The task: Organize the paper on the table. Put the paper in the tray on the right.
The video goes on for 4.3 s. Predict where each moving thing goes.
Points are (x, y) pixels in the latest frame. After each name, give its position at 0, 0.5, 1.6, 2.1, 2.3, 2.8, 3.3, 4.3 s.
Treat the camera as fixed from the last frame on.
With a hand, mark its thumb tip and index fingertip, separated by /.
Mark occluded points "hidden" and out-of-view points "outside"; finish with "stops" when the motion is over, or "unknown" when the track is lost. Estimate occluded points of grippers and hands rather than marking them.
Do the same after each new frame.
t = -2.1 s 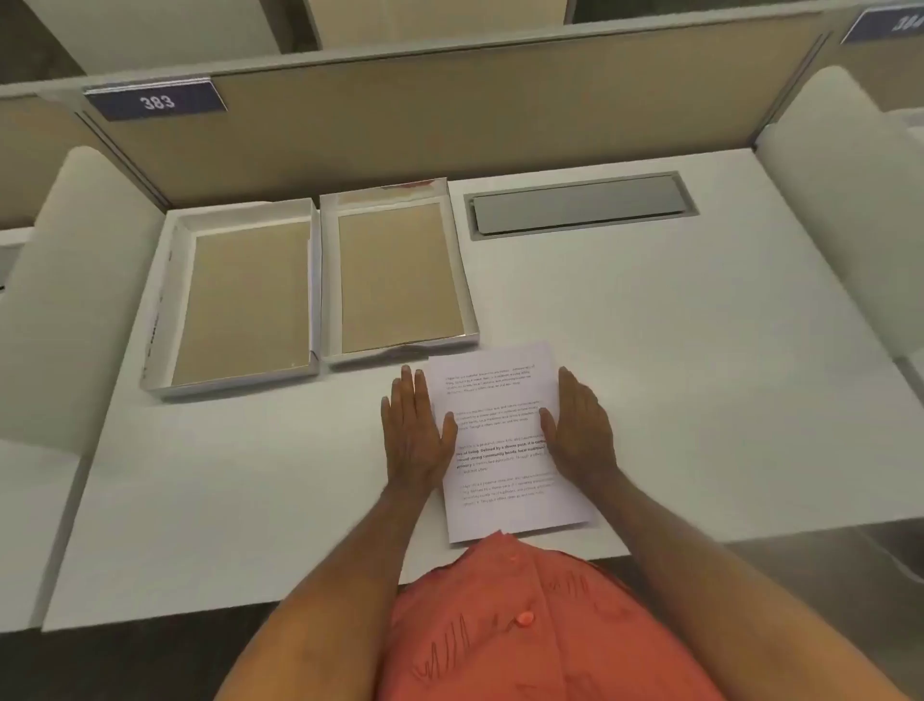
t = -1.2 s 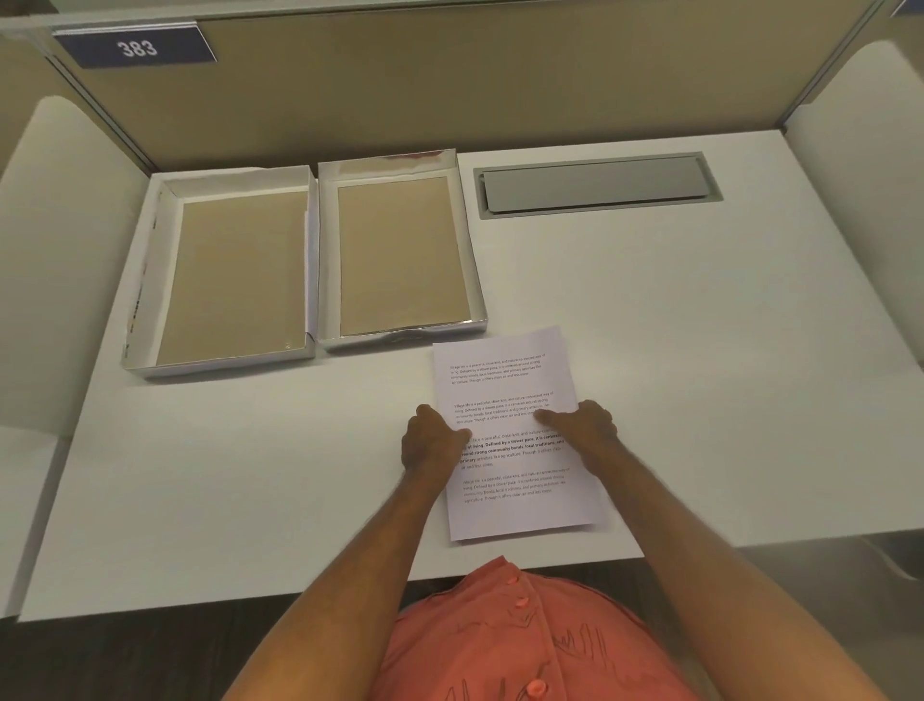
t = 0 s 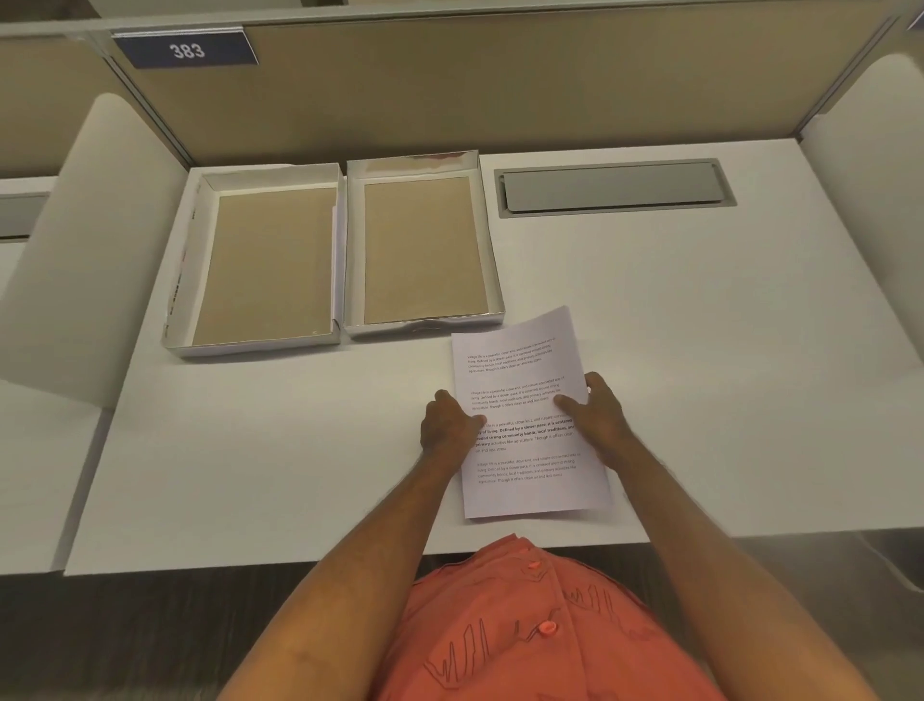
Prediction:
stack of printed paper: (525, 416) (517, 416) (527, 413) (513, 364) (530, 359) (539, 380) (535, 380) (411, 231)
left hand: (483, 420)/(451, 409) (478, 412)/(458, 408) (476, 424)/(456, 414) (459, 354)/(457, 333) (467, 356)/(463, 329) (480, 385)/(483, 354) (473, 409)/(482, 380) (379, 259)/(373, 258)
right hand: (559, 398)/(569, 391) (549, 402)/(560, 388) (562, 399)/(561, 381) (573, 365)/(567, 339) (583, 371)/(584, 340) (582, 404)/(581, 366) (571, 398)/(570, 371) (461, 252)/(461, 237)

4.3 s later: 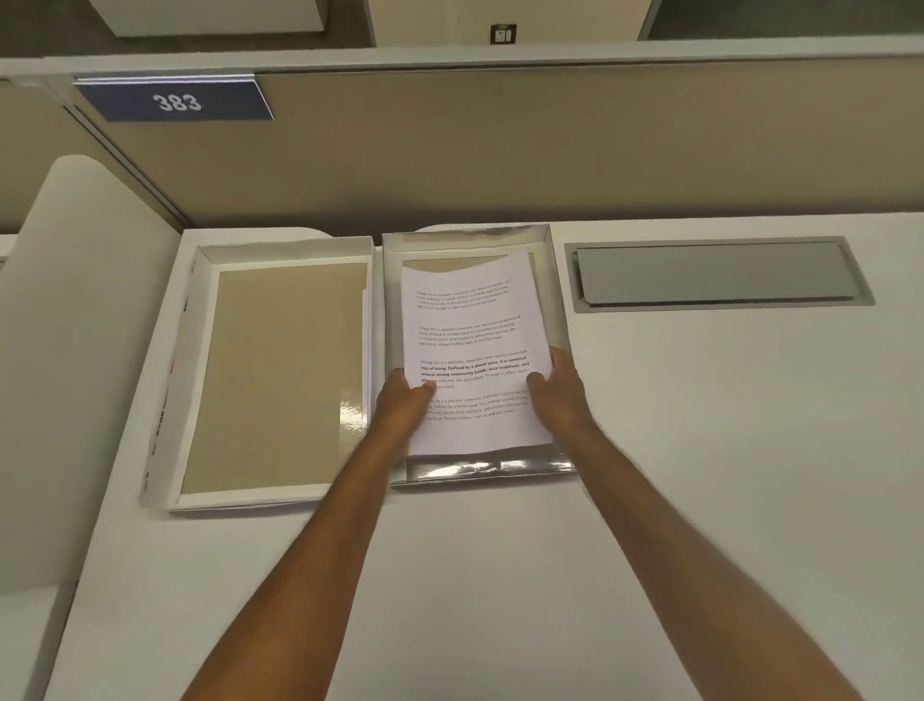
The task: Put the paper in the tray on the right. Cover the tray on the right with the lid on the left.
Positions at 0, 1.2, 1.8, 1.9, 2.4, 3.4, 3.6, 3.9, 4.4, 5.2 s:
stack of printed paper: (476, 357) (468, 364) (464, 379) (464, 379) (464, 379) (464, 379) hidden hidden hidden hidden
white box lid with floral print: (274, 370) (274, 370) (274, 370) (280, 370) (274, 370) (434, 321) (458, 332) (471, 334) (478, 342) (480, 344)
left hand: (429, 382)/(418, 372) (426, 403)/(418, 361) (263, 495)/(204, 486) (242, 499)/(181, 516) (231, 502)/(199, 496) (464, 491)/(423, 430) (491, 494)/(459, 431) (451, 485)/(386, 418) (433, 485)/(392, 435) (427, 475)/(375, 420)
right hand: (538, 378)/(534, 350) (526, 401)/(528, 362) (380, 472)/(388, 422) (365, 488)/(372, 439) (367, 489)/(376, 441) (560, 380)/(547, 359) (580, 386)/(576, 371) (579, 403)/(598, 387) (590, 418)/(582, 409) (595, 413)/(589, 403)

